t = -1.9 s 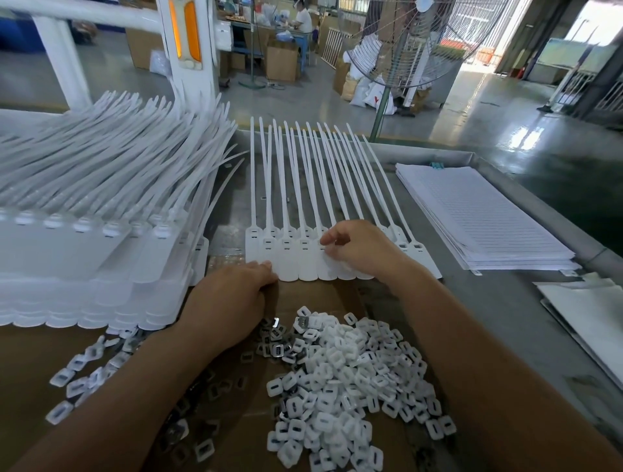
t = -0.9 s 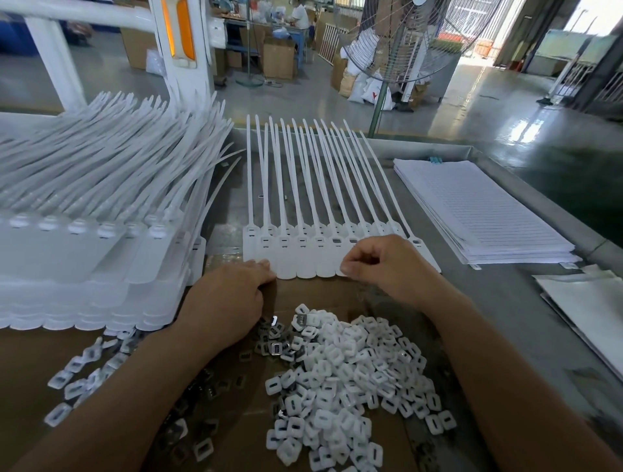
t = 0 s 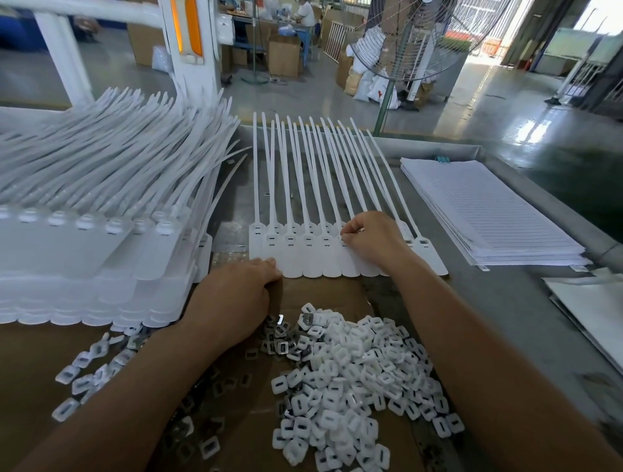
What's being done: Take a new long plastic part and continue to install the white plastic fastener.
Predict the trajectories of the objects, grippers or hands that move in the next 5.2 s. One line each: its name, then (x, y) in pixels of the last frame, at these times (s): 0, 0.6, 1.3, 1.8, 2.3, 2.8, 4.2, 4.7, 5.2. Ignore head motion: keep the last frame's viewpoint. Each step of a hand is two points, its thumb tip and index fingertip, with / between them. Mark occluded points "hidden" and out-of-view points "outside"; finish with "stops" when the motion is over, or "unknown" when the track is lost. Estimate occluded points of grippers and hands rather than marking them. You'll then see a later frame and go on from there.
small white plastic fastener: hidden hidden hidden (370, 319) (374, 268) (368, 229) (359, 237) (359, 240) hidden
right hand: (342, 233)/(337, 238) (340, 235)/(337, 232) (368, 314)/(362, 302) (366, 324)/(364, 316) (369, 259)/(373, 260) (367, 233)/(364, 229) (355, 238)/(355, 228) (383, 244)/(355, 234) (379, 245)/(357, 234)

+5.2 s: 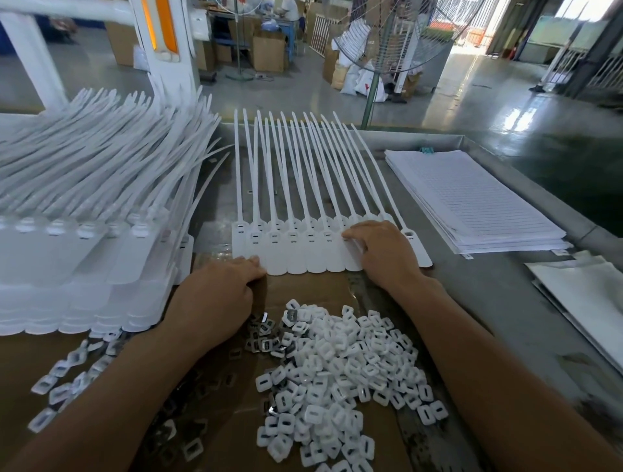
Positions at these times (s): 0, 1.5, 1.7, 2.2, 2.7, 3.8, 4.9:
small white plastic fastener: hidden (365, 260) (376, 236) (361, 226) (359, 231) (360, 231) hidden
right hand: (364, 239)/(341, 228) (360, 251)/(365, 248) (369, 242)/(369, 230) (363, 227)/(358, 224) (359, 230)/(356, 229) (358, 232)/(357, 232) (367, 267)/(357, 261)

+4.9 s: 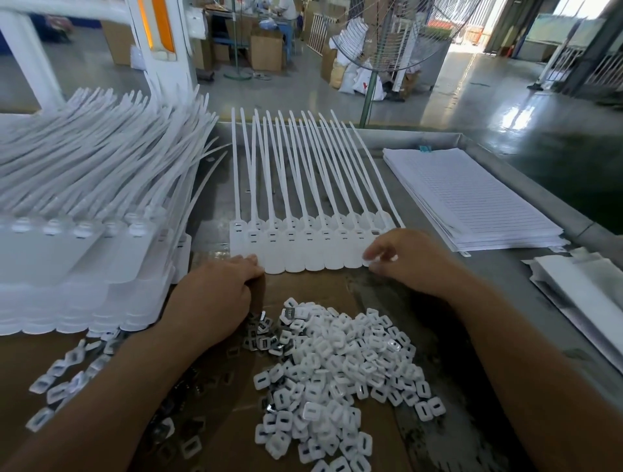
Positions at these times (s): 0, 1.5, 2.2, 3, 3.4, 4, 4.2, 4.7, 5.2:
small white plastic fastener: hidden hidden hidden hidden (368, 311) (379, 256) (399, 233) (393, 227) (388, 228)
right hand: (365, 265)/(355, 259) (379, 221)/(377, 220) (374, 229)/(371, 224) (378, 233)/(372, 229) (362, 310)/(354, 302) (378, 257)/(374, 252) (398, 231)/(397, 228) (391, 225)/(388, 225) (391, 227)/(386, 227)

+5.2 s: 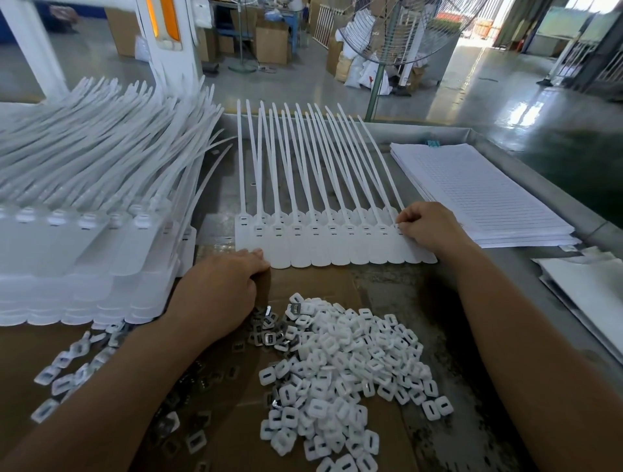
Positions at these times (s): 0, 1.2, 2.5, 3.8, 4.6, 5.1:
strip of white plastic seal ties: (311, 212) (313, 213) (313, 213) (313, 212) (316, 212) (329, 212)
left hand: (249, 266)/(275, 242) (249, 266)/(275, 243) (249, 266)/(274, 242) (249, 265)/(274, 241) (258, 257)/(262, 240) (256, 246)/(266, 223)
right hand: (399, 223)/(394, 223) (388, 238)/(390, 230) (424, 221)/(423, 220) (413, 226)/(412, 220) (415, 257)/(422, 234) (418, 258)/(424, 241)

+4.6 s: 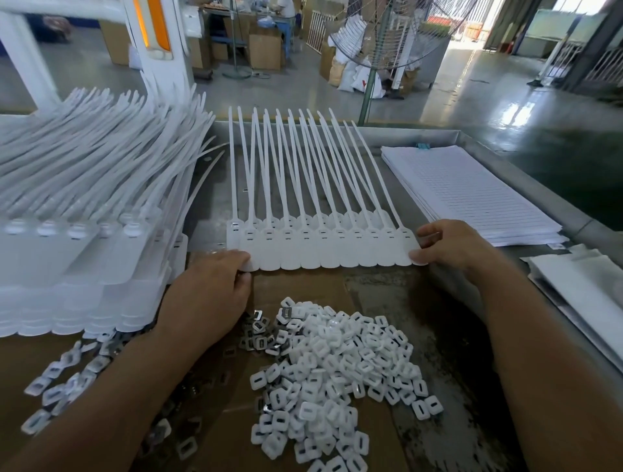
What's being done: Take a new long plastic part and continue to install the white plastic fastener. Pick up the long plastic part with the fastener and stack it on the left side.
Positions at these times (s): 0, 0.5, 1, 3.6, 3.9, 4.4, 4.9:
strip of white plastic seal ties: (306, 217) (318, 217) (319, 197) (67, 214) stops
strip of white plastic seal ties: hidden hidden hidden (95, 13) (283, 122) (295, 204) (329, 175)
left hand: (247, 263)/(251, 246) (244, 252)/(254, 229) (240, 249)/(238, 211) (256, 275)/(259, 264) (231, 223)/(241, 218) (238, 241)/(237, 219) (238, 241)/(231, 195)
right hand: (405, 259)/(412, 236) (408, 260)/(413, 243) (394, 241)/(406, 227) (214, 111)/(212, 115) (288, 226)/(289, 231) (278, 238)/(285, 259) (404, 214)/(410, 199)

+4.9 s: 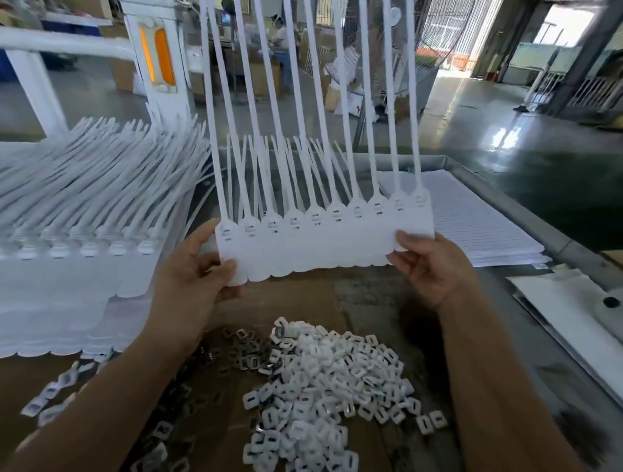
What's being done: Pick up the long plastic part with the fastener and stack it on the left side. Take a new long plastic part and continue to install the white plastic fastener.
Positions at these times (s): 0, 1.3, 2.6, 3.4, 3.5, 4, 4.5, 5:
strip of white plastic seal ties: (321, 200) (305, 242) (303, 234) (303, 240) (304, 241) (307, 231) (304, 241) (303, 242)
small metal clip: hidden (297, 292) (287, 266) (239, 261) stops
left hand: (235, 261)/(229, 218) (227, 283)/(254, 263) (239, 289)/(257, 273) (244, 297)/(262, 284) (243, 297)/(263, 282) (245, 295)/(262, 278) (250, 299)/(265, 288) (245, 295)/(264, 277)
right hand: (392, 235)/(397, 222) (294, 295)/(291, 296) (282, 266)/(285, 264) (243, 255)/(234, 263) (243, 254)/(238, 257) (251, 260)/(246, 261) (243, 343)/(241, 328) (262, 313)/(259, 317)

